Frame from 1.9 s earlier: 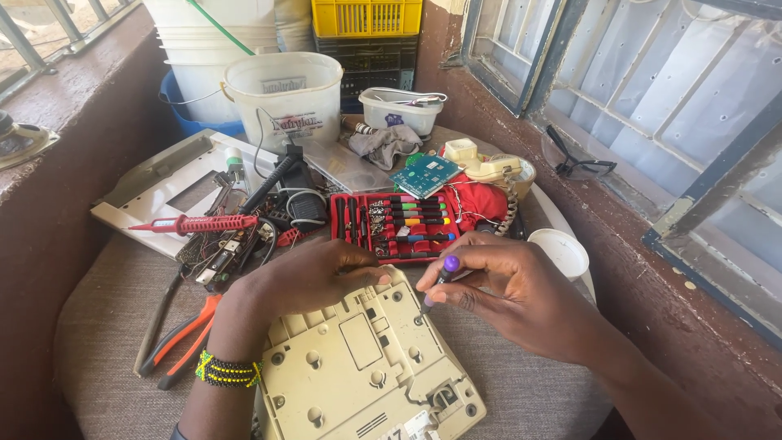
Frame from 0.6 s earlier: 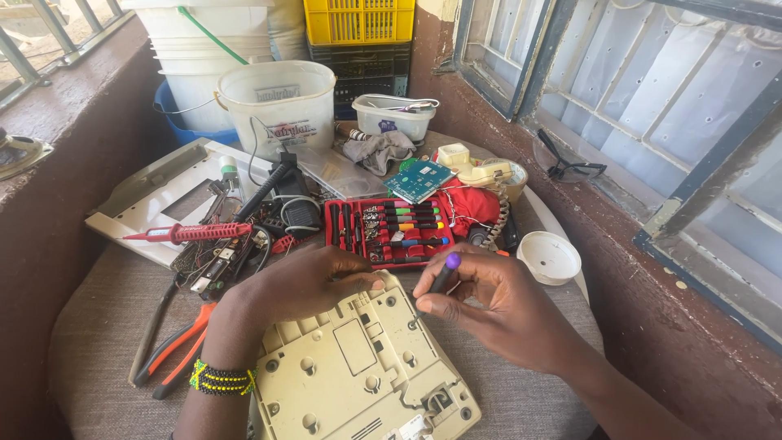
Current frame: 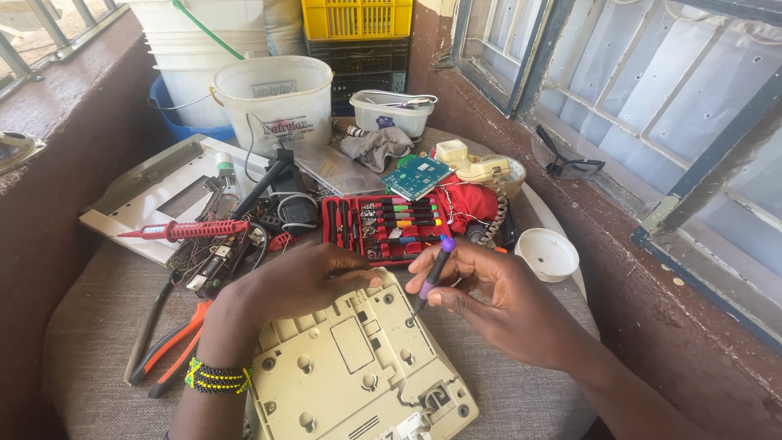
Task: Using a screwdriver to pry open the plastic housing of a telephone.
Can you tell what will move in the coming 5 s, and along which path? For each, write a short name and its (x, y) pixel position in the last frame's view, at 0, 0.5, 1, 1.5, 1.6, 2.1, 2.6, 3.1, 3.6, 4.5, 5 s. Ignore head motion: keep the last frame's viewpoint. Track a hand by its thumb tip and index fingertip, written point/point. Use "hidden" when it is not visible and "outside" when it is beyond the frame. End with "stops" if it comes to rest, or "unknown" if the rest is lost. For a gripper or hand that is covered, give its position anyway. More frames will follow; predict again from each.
right hand: (426, 293)/(411, 279) (426, 295)/(404, 269) (424, 298)/(411, 284) (430, 301)/(414, 276) (428, 299)/(415, 283) (430, 296)/(413, 277) (435, 296)/(407, 254) (437, 294)/(416, 287) (434, 296)/(410, 282) (438, 292)/(408, 254) (435, 291)/(408, 272)

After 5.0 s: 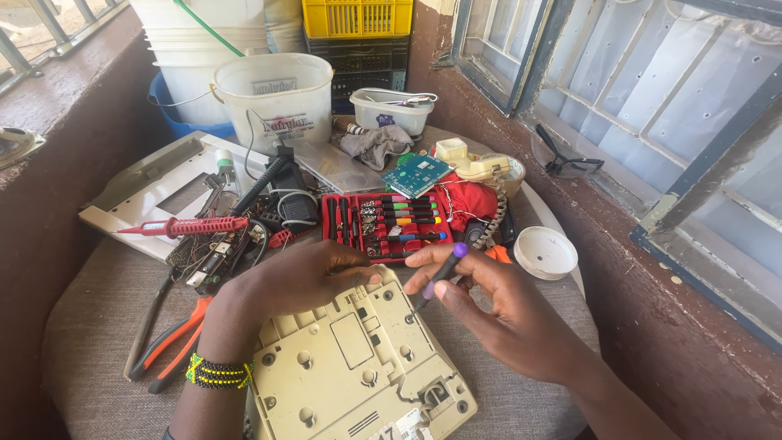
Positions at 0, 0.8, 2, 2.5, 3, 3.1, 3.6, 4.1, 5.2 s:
right hand: (436, 287)/(409, 268) (448, 285)/(438, 294) (439, 286)/(424, 303) (441, 292)/(423, 281) (436, 294)/(428, 263) (437, 304)/(434, 292) (425, 311)/(414, 292) (439, 309)/(423, 282) (431, 308)/(426, 292)

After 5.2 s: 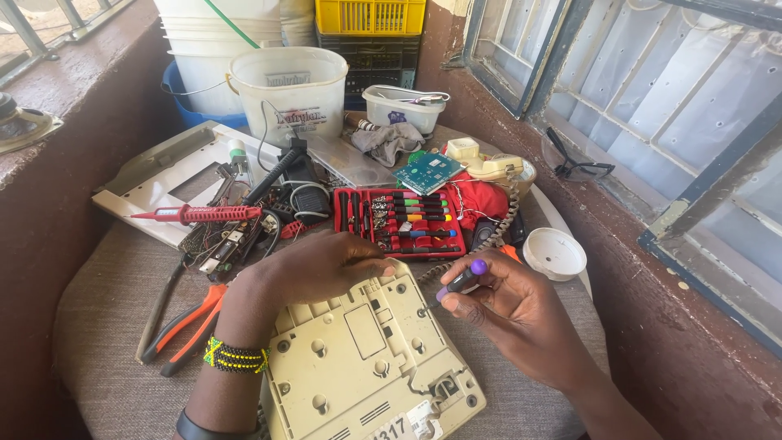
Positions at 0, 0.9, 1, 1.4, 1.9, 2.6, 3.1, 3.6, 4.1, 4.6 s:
right hand: (448, 301)/(442, 285) (446, 297)/(419, 276) (449, 297)/(420, 282) (444, 297)/(434, 290) (439, 306)/(435, 281) (454, 295)/(441, 274) (447, 293)/(436, 271) (436, 298)/(431, 288) (445, 298)/(417, 284) (460, 277)/(430, 287)

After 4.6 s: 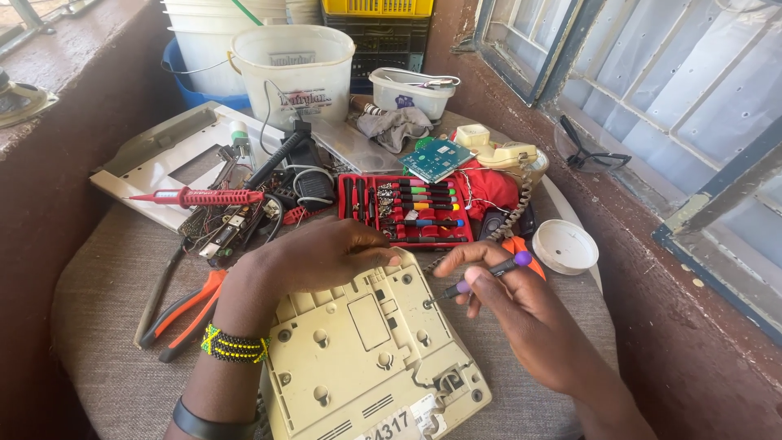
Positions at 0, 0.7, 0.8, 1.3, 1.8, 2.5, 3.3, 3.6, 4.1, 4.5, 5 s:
right hand: (473, 270)/(440, 279) (473, 292)/(454, 279) (467, 287)/(453, 273) (455, 291)/(445, 247) (460, 288)/(454, 287) (456, 289)/(449, 260) (467, 286)/(459, 274) (462, 288)/(458, 276) (458, 289)/(439, 279) (454, 293)/(433, 269) (466, 286)/(450, 275)

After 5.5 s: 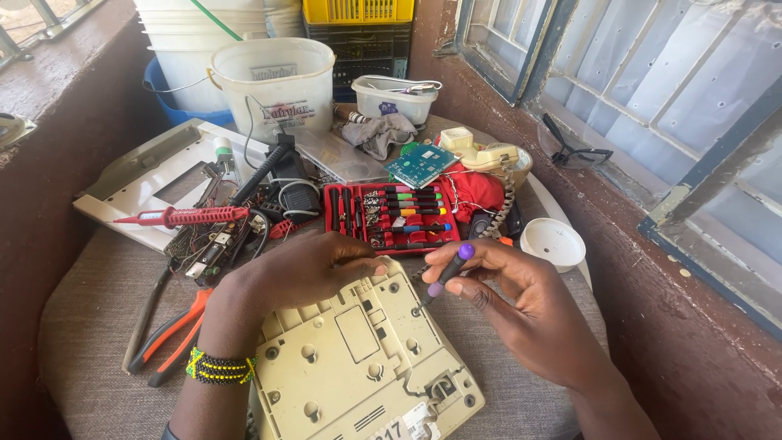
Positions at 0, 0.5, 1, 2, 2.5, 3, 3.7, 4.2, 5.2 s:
black precision screwdriver with purple cap: (445, 276) (444, 274) (456, 278) (451, 273) (425, 279) stops
left hand: (383, 268)/(380, 274) (385, 269)/(377, 277) (385, 269)/(377, 279) (401, 269)/(409, 225) (463, 287)/(447, 264) (453, 287)/(458, 260) (449, 280)/(439, 257) (449, 283)/(443, 267) (439, 273)/(446, 259)
right hand: (449, 282)/(427, 268) (451, 279)/(423, 267) (424, 287)/(471, 287) (440, 288)/(408, 275) (427, 300)/(417, 274) (436, 286)/(411, 264) (422, 300)/(420, 297) (423, 295)/(425, 299) (428, 293)/(404, 297)

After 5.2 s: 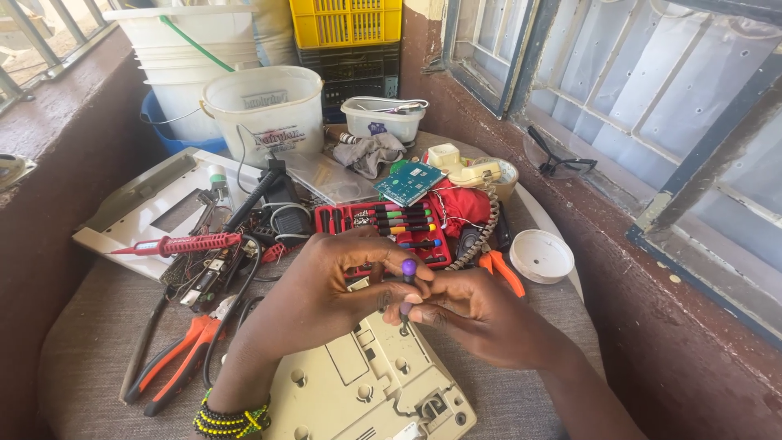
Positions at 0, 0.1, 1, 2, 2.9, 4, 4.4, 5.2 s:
left hand: (417, 292)/(422, 278) (423, 299)/(413, 282) (417, 293)/(421, 285) (415, 307)/(417, 288) (411, 288)/(424, 280) (415, 288)/(422, 281) (422, 298)/(434, 268) (411, 285)/(434, 266)
right hand: (408, 311)/(387, 316) (409, 330)/(392, 306) (413, 329)/(406, 301) (405, 320)/(395, 298) (415, 319)/(404, 299) (412, 316)/(393, 307) (412, 312)/(389, 281) (413, 308)/(386, 297)

